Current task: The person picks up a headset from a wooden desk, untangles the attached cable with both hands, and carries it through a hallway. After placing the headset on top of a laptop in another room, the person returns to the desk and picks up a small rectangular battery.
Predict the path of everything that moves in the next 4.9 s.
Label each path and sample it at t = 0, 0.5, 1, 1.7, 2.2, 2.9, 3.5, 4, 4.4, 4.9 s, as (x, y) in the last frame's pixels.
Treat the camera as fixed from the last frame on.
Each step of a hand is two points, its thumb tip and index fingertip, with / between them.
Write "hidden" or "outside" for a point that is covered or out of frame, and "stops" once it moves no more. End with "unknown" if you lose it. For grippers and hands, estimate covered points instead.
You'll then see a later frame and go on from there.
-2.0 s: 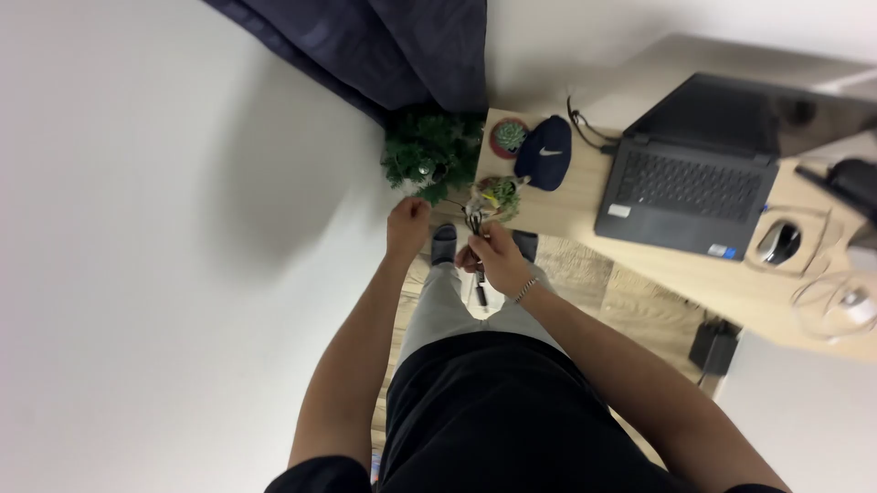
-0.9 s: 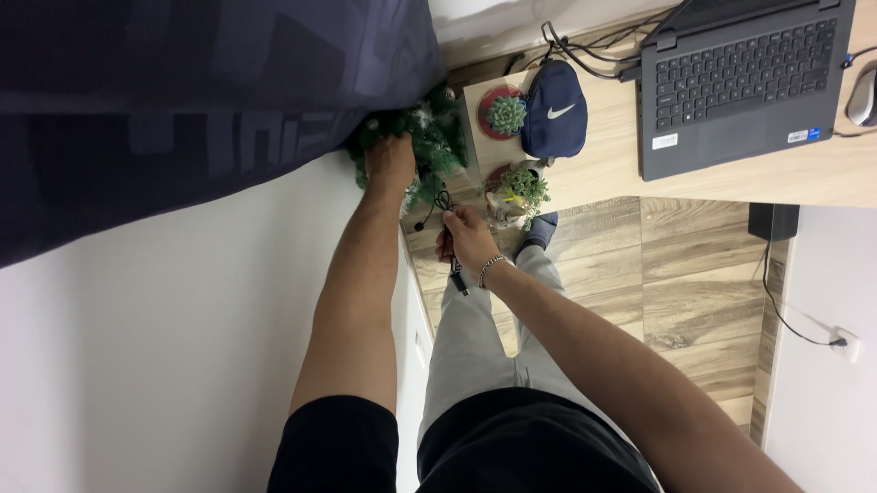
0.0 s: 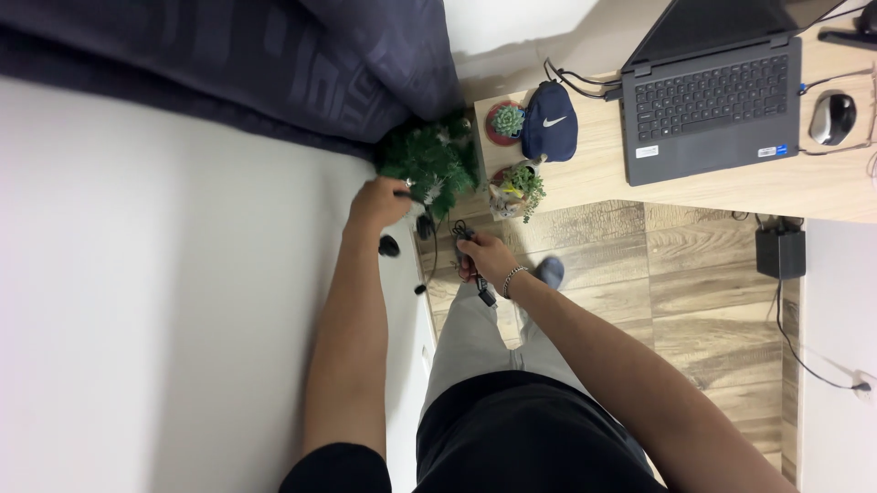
black wired headset: (415, 227) (461, 298) (623, 356) (640, 369) (658, 370) (687, 344) (695, 351) stops
left hand: (407, 202)/(412, 196) (438, 298)/(448, 280) (604, 342)/(605, 335) (657, 320)/(658, 313) (657, 320)/(659, 305) (695, 302)/(692, 284) (712, 305)/(708, 293) (688, 285)/(696, 283) (711, 299)/(715, 281) (712, 300)/(730, 292)
right hand: (458, 243)/(460, 252) (523, 283)/(526, 298) (683, 360)/(679, 324) (693, 370)/(703, 355) (704, 350)/(720, 363) (723, 316)/(727, 316) (751, 318)/(740, 327) (723, 326)/(731, 308) (725, 316)/(733, 308) (733, 304)/(740, 307)

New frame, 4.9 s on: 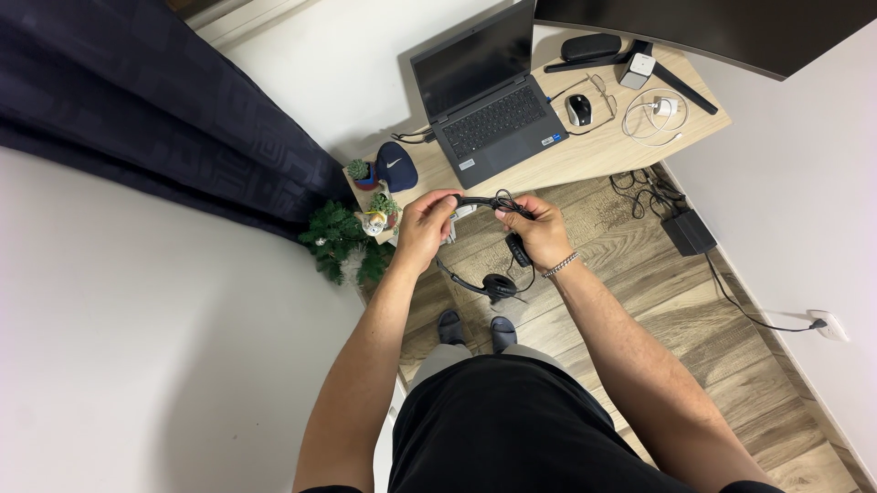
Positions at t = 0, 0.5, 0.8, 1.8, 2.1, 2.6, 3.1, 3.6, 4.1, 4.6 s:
black wired headset: (482, 249) (485, 251) (486, 251) (489, 249) (491, 246) (493, 246) (504, 196) (494, 208) (490, 213) (494, 202)
left hand: (450, 200)/(461, 193) (455, 203)/(458, 194) (454, 202)/(459, 196) (454, 206)/(461, 194) (462, 204)/(465, 188) (465, 197)/(470, 188) (465, 212)/(467, 202) (440, 186)/(465, 211) (438, 198)/(451, 194) (516, 257)/(504, 221)
right hand: (496, 212)/(503, 213) (498, 207)/(505, 210) (498, 208)/(505, 211) (501, 210)/(507, 216) (505, 202)/(510, 211) (504, 202)/(511, 212) (547, 169)/(543, 175) (533, 183)/(531, 186) (522, 191)/(516, 196) (518, 189)/(514, 198)

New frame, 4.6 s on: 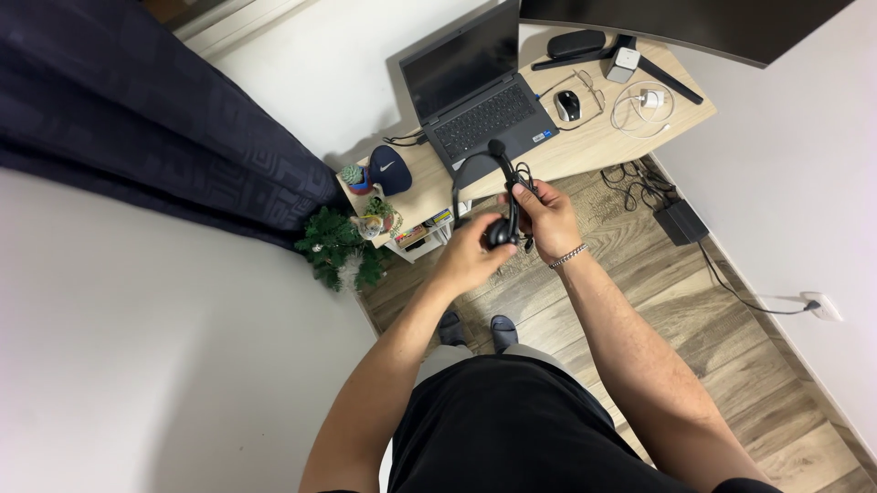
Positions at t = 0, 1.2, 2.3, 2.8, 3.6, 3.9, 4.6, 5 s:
black wired headset: (491, 199) (520, 265) (583, 291) (568, 272) (566, 269) (575, 278) (555, 279) (537, 270)
left hand: (515, 252)/(501, 217) (521, 238)/(531, 208) (603, 251)/(620, 254) (533, 182)/(530, 211) (577, 215)/(584, 209) (577, 209)/(580, 230) (578, 209)/(571, 234) (590, 209)/(604, 217)
right hand: (513, 184)/(510, 193) (517, 228)/(531, 234) (639, 255)/(628, 235) (602, 264)/(604, 254) (613, 229)/(615, 234) (596, 230)/(599, 229) (597, 225)/(604, 219) (607, 244)/(609, 248)

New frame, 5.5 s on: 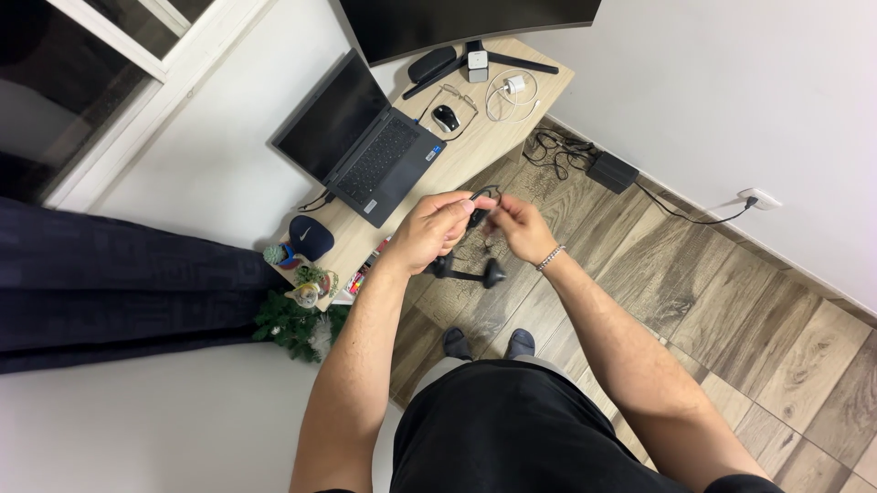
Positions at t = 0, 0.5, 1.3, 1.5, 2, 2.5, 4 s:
black wired headset: (467, 273) (443, 260) (484, 274) (460, 285) (476, 280) (477, 281) (454, 260)
left hand: (471, 204)/(490, 202) (428, 182)/(452, 175) (477, 218)/(487, 230) (475, 222)/(478, 235) (467, 215)/(454, 246) (467, 217)/(480, 233) (413, 200)/(431, 206)
right hand: (491, 212)/(482, 219) (517, 241)/(521, 238) (481, 234)/(483, 226) (491, 240)/(491, 223) (493, 209)/(501, 226) (506, 199)/(508, 217) (515, 197)/(518, 200)

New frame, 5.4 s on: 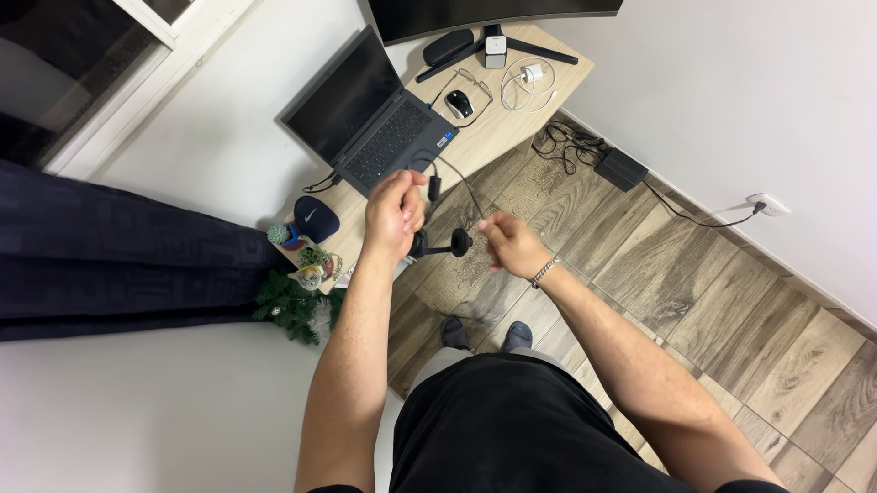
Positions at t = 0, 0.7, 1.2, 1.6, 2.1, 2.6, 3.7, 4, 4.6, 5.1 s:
black wired headset: (440, 246) (446, 263) (450, 261) (464, 277) (480, 275) (482, 282) (477, 269) (463, 257) (448, 244) (458, 259)
left hand: (407, 175)/(425, 179) (465, 198)/(474, 204) (470, 213)/(475, 224) (469, 207)/(460, 229) (481, 213)/(463, 234) (476, 203)/(474, 229) (458, 196)/(480, 200) (434, 180)/(458, 187) (405, 167)/(429, 164) (461, 190)/(466, 169)
right hand: (482, 227)/(480, 238) (471, 245)/(459, 234) (482, 228)/(483, 225) (480, 233)/(484, 212) (497, 207)/(501, 221) (509, 198)/(512, 219) (506, 203)/(481, 213) (492, 243)/(487, 242) (512, 241)/(512, 232) (492, 270)/(478, 252)

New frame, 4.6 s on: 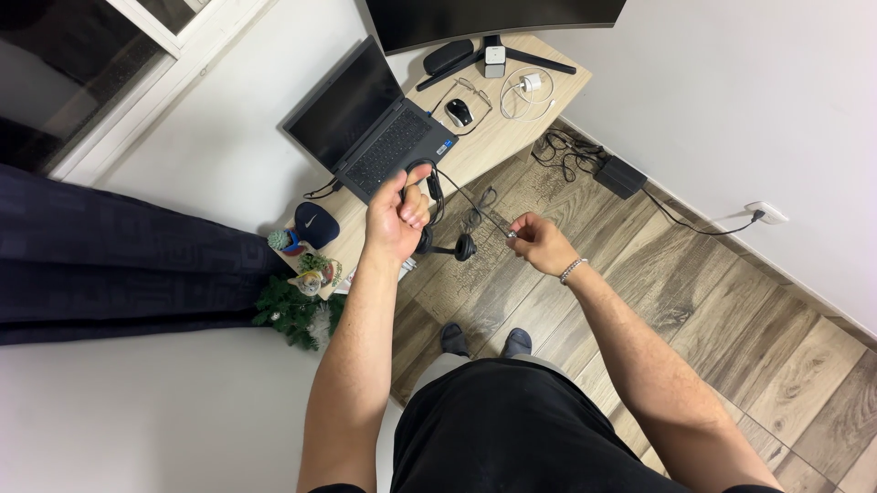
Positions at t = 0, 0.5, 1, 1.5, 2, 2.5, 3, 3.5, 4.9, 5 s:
black wired headset: (445, 248) (454, 263) (460, 266) (472, 280) (476, 264) (485, 265) (477, 271) (500, 243) (528, 234) (543, 231)
left hand: (402, 172)/(426, 170) (458, 195)/(463, 174) (466, 215)/(482, 226) (470, 200)/(478, 224) (477, 214)/(473, 224) (463, 212)/(466, 203) (482, 208)/(481, 221) (494, 201)/(498, 188) (483, 213)/(479, 188) (501, 218)/(508, 201)
right hand: (509, 246)/(509, 237) (488, 274)/(475, 256) (486, 206)/(500, 193) (505, 224)/(501, 225) (500, 211)/(497, 225) (495, 212)/(489, 224) (496, 203)/(490, 215) (534, 212)/(517, 215) (561, 212)/(546, 204) (575, 202)/(559, 194)

